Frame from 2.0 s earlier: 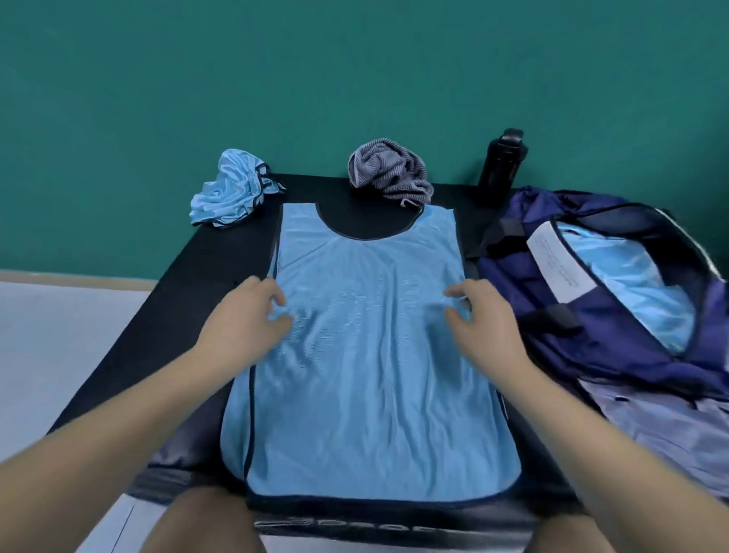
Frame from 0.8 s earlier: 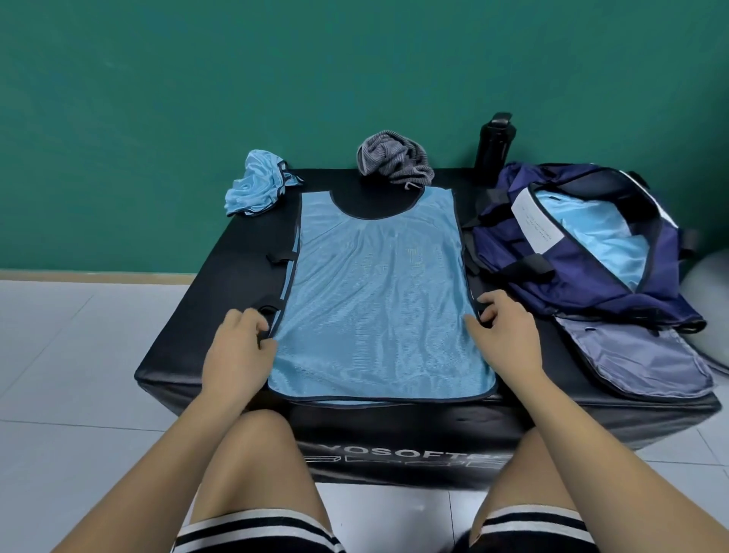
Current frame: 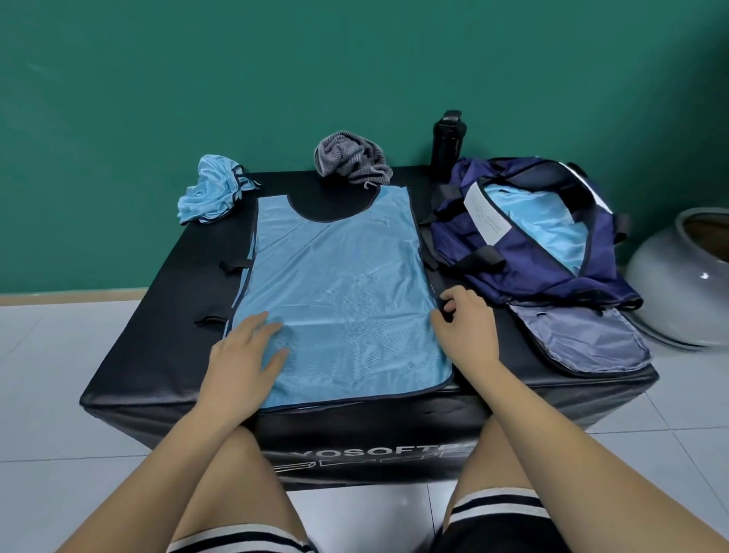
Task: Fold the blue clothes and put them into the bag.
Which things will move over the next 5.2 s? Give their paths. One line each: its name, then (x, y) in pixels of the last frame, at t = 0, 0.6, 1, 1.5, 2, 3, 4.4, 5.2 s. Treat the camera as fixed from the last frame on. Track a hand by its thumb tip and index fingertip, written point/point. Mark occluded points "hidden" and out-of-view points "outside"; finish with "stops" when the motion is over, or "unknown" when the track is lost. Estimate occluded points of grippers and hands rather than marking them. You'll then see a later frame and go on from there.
light blue sports bib: (336, 299) (337, 301) (336, 299) (336, 299) (340, 298) (344, 297) (330, 335) (335, 333)
left hand: (282, 352)/(277, 327) (287, 355)/(283, 328) (278, 301)/(282, 288) (264, 293)/(267, 277) (268, 220)/(272, 223) (267, 190)/(264, 192) (220, 402)/(218, 397) (233, 308)/(235, 301)
right hand: (434, 312)/(441, 301) (448, 315)/(458, 288) (422, 275)/(418, 264) (401, 280)/(420, 284) (392, 199)/(395, 197) (391, 186)/(391, 184) (441, 388)/(432, 382) (416, 290)/(412, 271)

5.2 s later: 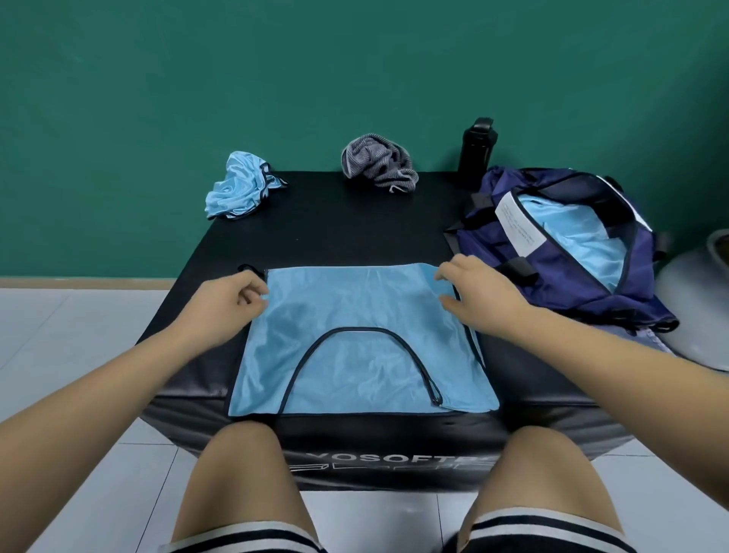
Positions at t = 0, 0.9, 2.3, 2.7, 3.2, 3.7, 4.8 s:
light blue sports bib: (362, 337) (361, 341) (386, 320) (386, 308) (379, 310) (377, 310) (378, 330)
left hand: (262, 305)/(264, 299) (273, 276)/(270, 272) (402, 245)/(405, 227) (372, 352)/(375, 341) (353, 412)/(348, 396) (347, 399)/(345, 395) (307, 328)/(309, 325)
right hand: (445, 298)/(441, 279) (442, 276)/(450, 273) (467, 346)/(502, 348) (468, 388)/(462, 333) (478, 373)/(469, 361) (494, 370)/(475, 359) (459, 309)/(450, 296)

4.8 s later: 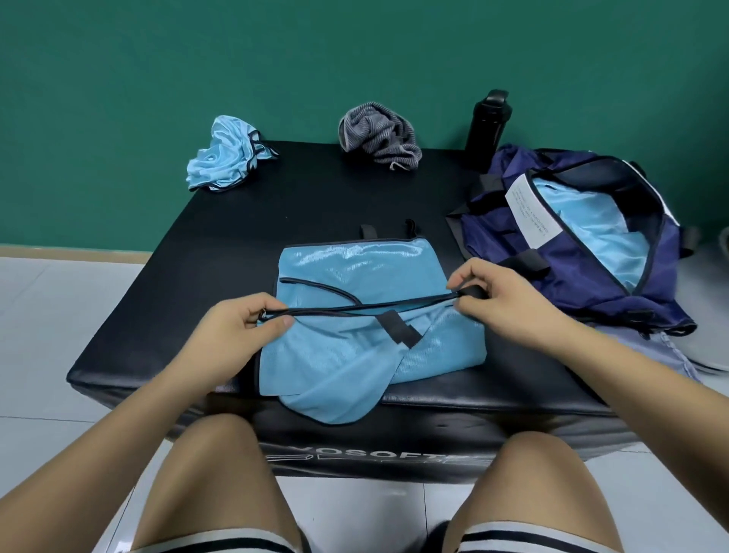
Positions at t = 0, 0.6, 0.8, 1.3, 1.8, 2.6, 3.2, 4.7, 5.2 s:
light blue sports bib: (370, 325) (364, 296) (366, 293) (362, 291) (353, 283) (358, 289) (363, 291) stops
left hand: (290, 321)/(293, 318) (296, 249)/(293, 252) (296, 243)/(292, 250) (285, 241)/(277, 233) (373, 318)/(380, 314) (308, 263)/(323, 243) (346, 273)/(352, 253) (294, 256)/(282, 261) (293, 265)/(272, 271)
right hand: (461, 305)/(453, 291) (424, 239)/(422, 228) (423, 236)/(422, 226) (429, 242)/(437, 216) (405, 278)/(409, 279) (393, 273)/(396, 239) (392, 274)/(395, 244) (300, 342)/(302, 330) (307, 362)/(300, 336)

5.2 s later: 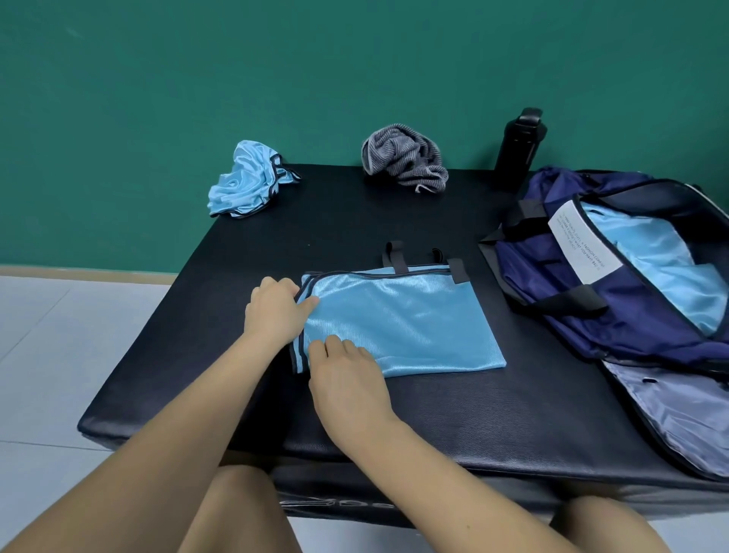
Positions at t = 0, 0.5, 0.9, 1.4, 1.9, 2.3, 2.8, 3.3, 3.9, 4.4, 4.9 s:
light blue sports bib: (393, 322) (379, 324) (405, 323) (405, 333) (399, 324) (400, 325) (396, 332) (409, 352) (401, 358) (400, 360) (392, 358)
left hand: (316, 296)/(295, 303) (301, 274)/(281, 256) (394, 265)/(373, 238) (422, 285)/(399, 256) (401, 390)/(399, 364) (385, 386)/(386, 370) (369, 370)/(370, 369) (388, 375)/(371, 346) (353, 323)/(332, 355) (351, 329)/(337, 351) (354, 326)/(339, 346)
right hand: (332, 407)/(325, 379) (315, 366)/(314, 336) (399, 357)/(415, 309) (441, 364)/(450, 324) (428, 364)/(425, 340) (421, 382)/(425, 342) (439, 369)/(434, 357) (451, 337)/(448, 338) (448, 330)/(444, 340) (443, 332)/(453, 343) (443, 335)/(448, 323)

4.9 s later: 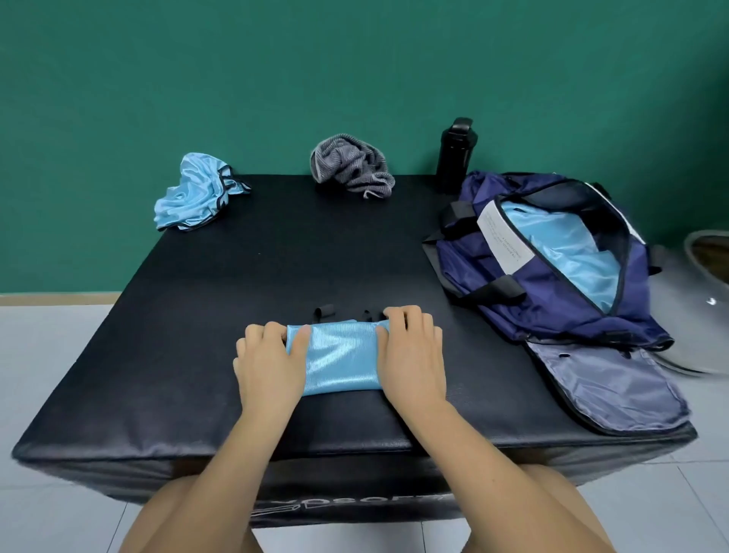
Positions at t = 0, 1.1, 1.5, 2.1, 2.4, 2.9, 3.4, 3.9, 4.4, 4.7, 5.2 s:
light blue sports bib: (339, 356) (566, 226) (602, 180) (562, 191) (534, 211) (543, 212) (543, 217) (538, 211) (545, 214) (548, 216) (535, 205)
left hand: (302, 329)/(288, 348) (552, 165)/(525, 174) (523, 169)/(527, 166) (482, 187)/(501, 184) (493, 169)/(510, 159) (536, 174)/(549, 168) (515, 224)/(538, 201) (526, 221)/(548, 198) (546, 215)/(552, 193) (553, 206)/(552, 186) (422, 217)/(424, 204)
right hand: (387, 330)/(391, 319) (568, 203)/(572, 174) (610, 159)/(618, 140) (576, 172)/(574, 158) (548, 182)/(525, 179) (557, 220)/(570, 148) (588, 239)/(585, 164) (655, 166)/(655, 160) (661, 166)/(654, 161) (651, 175)/(648, 167) (485, 239)/(486, 222)

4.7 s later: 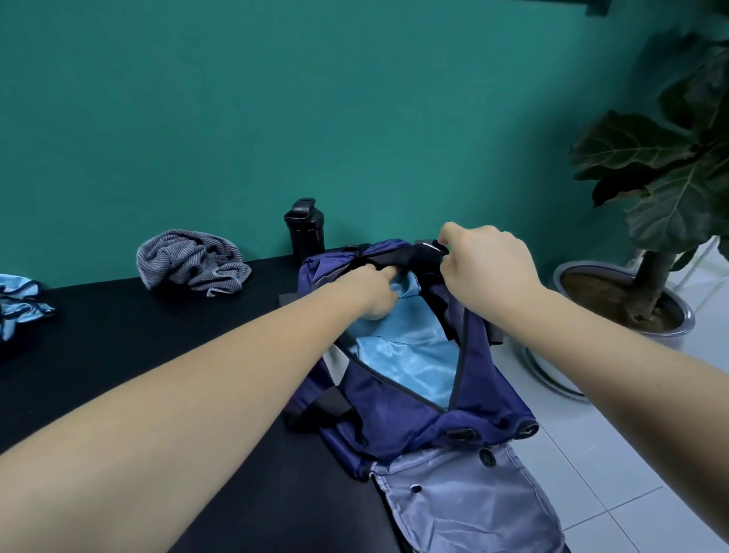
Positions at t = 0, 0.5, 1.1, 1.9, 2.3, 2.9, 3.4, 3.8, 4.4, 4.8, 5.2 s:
light blue sports bib: (396, 294) (371, 291) stops
light blue sports bib: (18, 302) (18, 302) (18, 302) (13, 330) (82, 361) (112, 387) (177, 409) (198, 415) (205, 407) (220, 405) (209, 413)
purple duffel bag: (408, 359) (410, 344) stops
left hand: (393, 288)/(393, 263) (221, 339)/(230, 318) (25, 391)/(20, 359) (31, 385)/(18, 366) (105, 449)/(113, 424) (48, 520)/(52, 501) outside outside (68, 480)/(56, 471) (13, 452)/(9, 452) (25, 456)/(28, 447)
right hand: (460, 254)/(457, 245) (297, 357)/(298, 332) (175, 410)/(201, 372) (173, 410)/(201, 372) (174, 412)/(201, 374) (124, 466)/(98, 452) (182, 418)/(170, 415) (175, 441)/(157, 385) (143, 380)/(144, 380) (194, 389)/(191, 353) (99, 429)/(91, 428)

